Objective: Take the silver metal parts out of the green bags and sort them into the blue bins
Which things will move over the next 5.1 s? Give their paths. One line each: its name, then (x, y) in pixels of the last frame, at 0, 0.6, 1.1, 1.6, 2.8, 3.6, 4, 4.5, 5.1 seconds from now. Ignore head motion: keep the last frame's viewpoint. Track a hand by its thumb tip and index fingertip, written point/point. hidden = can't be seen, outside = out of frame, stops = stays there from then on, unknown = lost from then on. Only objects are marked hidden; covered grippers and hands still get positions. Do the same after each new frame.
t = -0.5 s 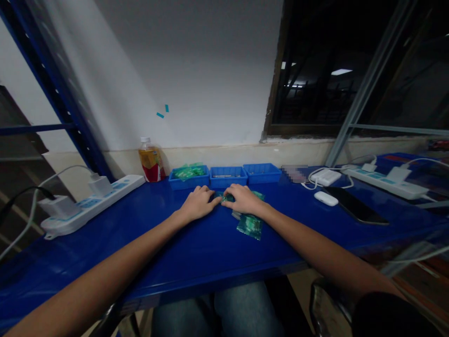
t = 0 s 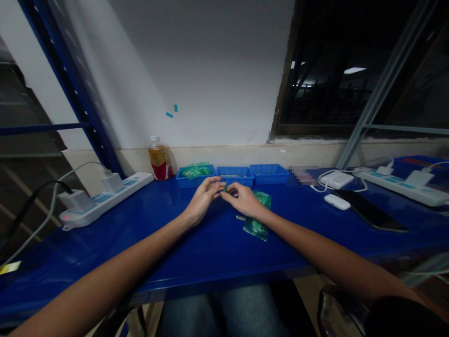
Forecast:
small green plastic bag: (227, 189) (224, 190) (222, 190) (222, 191) (228, 178) (230, 181) (200, 157) (199, 168) hidden
left hand: (221, 183)/(221, 180) (194, 178)/(191, 171) (188, 164)/(188, 162) (197, 175)/(199, 173) (221, 183)/(225, 179) (222, 169)/(227, 183) (195, 161)/(194, 158) (195, 173)/(196, 171) (195, 170)/(198, 162)
right hand: (221, 194)/(225, 193) (232, 188)/(228, 187) (230, 188)/(225, 187) (231, 188)/(227, 188) (229, 182)/(229, 190) (239, 187)/(225, 178) (233, 188)/(223, 176) (231, 189)/(227, 181) (256, 202)/(251, 189)

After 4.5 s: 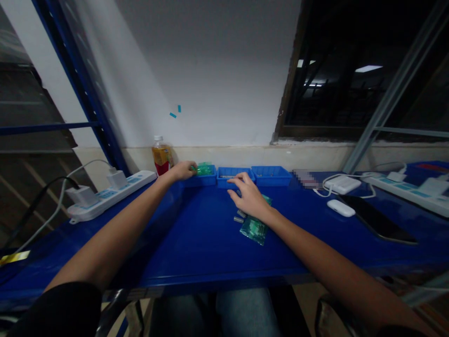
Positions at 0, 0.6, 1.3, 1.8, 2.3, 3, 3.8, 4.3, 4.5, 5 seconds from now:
small green plastic bag: hidden (253, 200) (233, 187) (233, 188) (223, 186) (190, 171) hidden hidden hidden hidden
silver metal cylinder: hidden hidden hidden hidden hidden hidden (235, 199) (231, 197) (228, 193) (225, 191)
left hand: (196, 173)/(197, 171) (195, 171)/(199, 163) (230, 192)/(227, 182) (227, 193)/(230, 191) (220, 180)/(220, 186) (183, 177)/(186, 174) (186, 176)/(188, 171) (190, 175)/(189, 164) (210, 184)/(214, 176) (225, 194)/(225, 193)
right hand: (230, 191)/(226, 182) (255, 204)/(251, 192) (240, 181)/(237, 183) (233, 181)/(238, 178) (231, 194)/(224, 192) (226, 198)/(225, 190) (236, 203)/(234, 201) (232, 198)/(231, 198) (231, 192)/(228, 192) (228, 194)/(227, 191)

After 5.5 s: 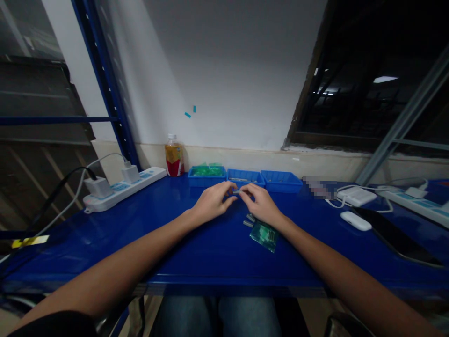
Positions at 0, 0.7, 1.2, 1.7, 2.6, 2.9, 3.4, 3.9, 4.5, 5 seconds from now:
silver metal cylinder: (236, 192) (236, 193) (236, 192) (283, 179) hidden hidden hidden hidden hidden hidden
silver metal cylinder: hidden hidden hidden (247, 224) (237, 210) (237, 208) (239, 207) (236, 203) (233, 194) (232, 192)
left hand: (236, 199)/(237, 191) (237, 199)/(237, 191) (235, 194)/(233, 198) (246, 231)/(246, 223) (234, 210)/(233, 210) (233, 207)/(233, 208) (235, 206)/(236, 208) (232, 202)/(234, 204) (230, 191)/(229, 197) (229, 195)/(230, 196)
right hand: (240, 193)/(238, 196) (240, 193)/(240, 198) (239, 195)/(237, 195) (281, 179)/(282, 179) (272, 181)/(275, 182) (282, 179)/(278, 176) (270, 168)/(265, 168) (236, 178)/(231, 178) (236, 198)/(233, 196) (237, 194)/(233, 190)

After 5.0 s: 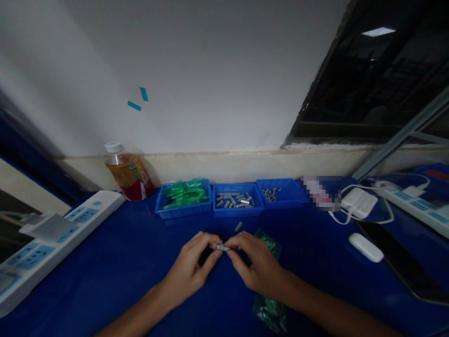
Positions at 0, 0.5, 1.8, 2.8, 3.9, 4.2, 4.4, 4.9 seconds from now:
silver metal cylinder: (223, 247) (238, 225) hidden hidden hidden hidden hidden hidden
silver metal cylinder: (251, 272) (251, 272) (251, 272) (250, 265) (240, 237) (238, 229) (243, 201) hidden
left hand: (219, 252)/(222, 250) (226, 255)/(225, 258) (236, 222)/(236, 219) (247, 269)/(249, 264) (239, 240)/(238, 236) (233, 227)/(235, 231) (243, 246)/(246, 229) (238, 248)/(241, 250)
right hand: (232, 253)/(226, 250) (243, 230)/(239, 227) (242, 223)/(237, 221) (252, 218)/(247, 210) (245, 231)/(240, 236) (242, 233)/(235, 230) (244, 203)/(243, 202) (258, 227)/(255, 217)

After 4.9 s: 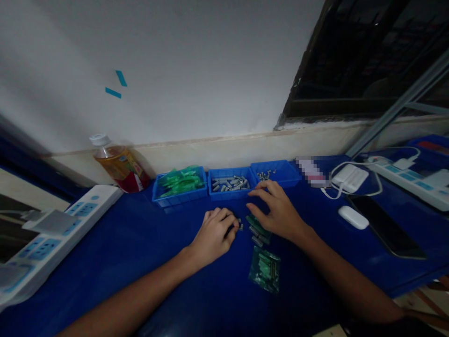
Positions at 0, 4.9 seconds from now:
small green plastic bag: (257, 227) (245, 212)
left hand: (235, 228)/(238, 229) (236, 208)/(237, 234)
right hand: (252, 208)/(249, 198) (258, 212)/(251, 213)

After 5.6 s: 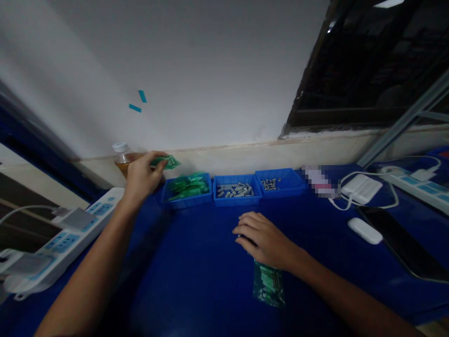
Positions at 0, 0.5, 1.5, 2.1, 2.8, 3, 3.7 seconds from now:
small green plastic bag: (166, 162) (182, 183) hidden hidden hidden hidden hidden
left hand: (168, 163)/(169, 158) (178, 182)/(180, 177) (235, 235)/(236, 225) (233, 230)/(231, 229) (232, 236)/(231, 232) (236, 241)/(236, 229) (237, 240)/(237, 226)
right hand: (237, 242)/(232, 236) (263, 284)/(242, 251) (245, 233)/(240, 229) (237, 235)/(238, 233) (237, 241)/(236, 236) (239, 236)/(241, 240) (241, 233)/(241, 235)

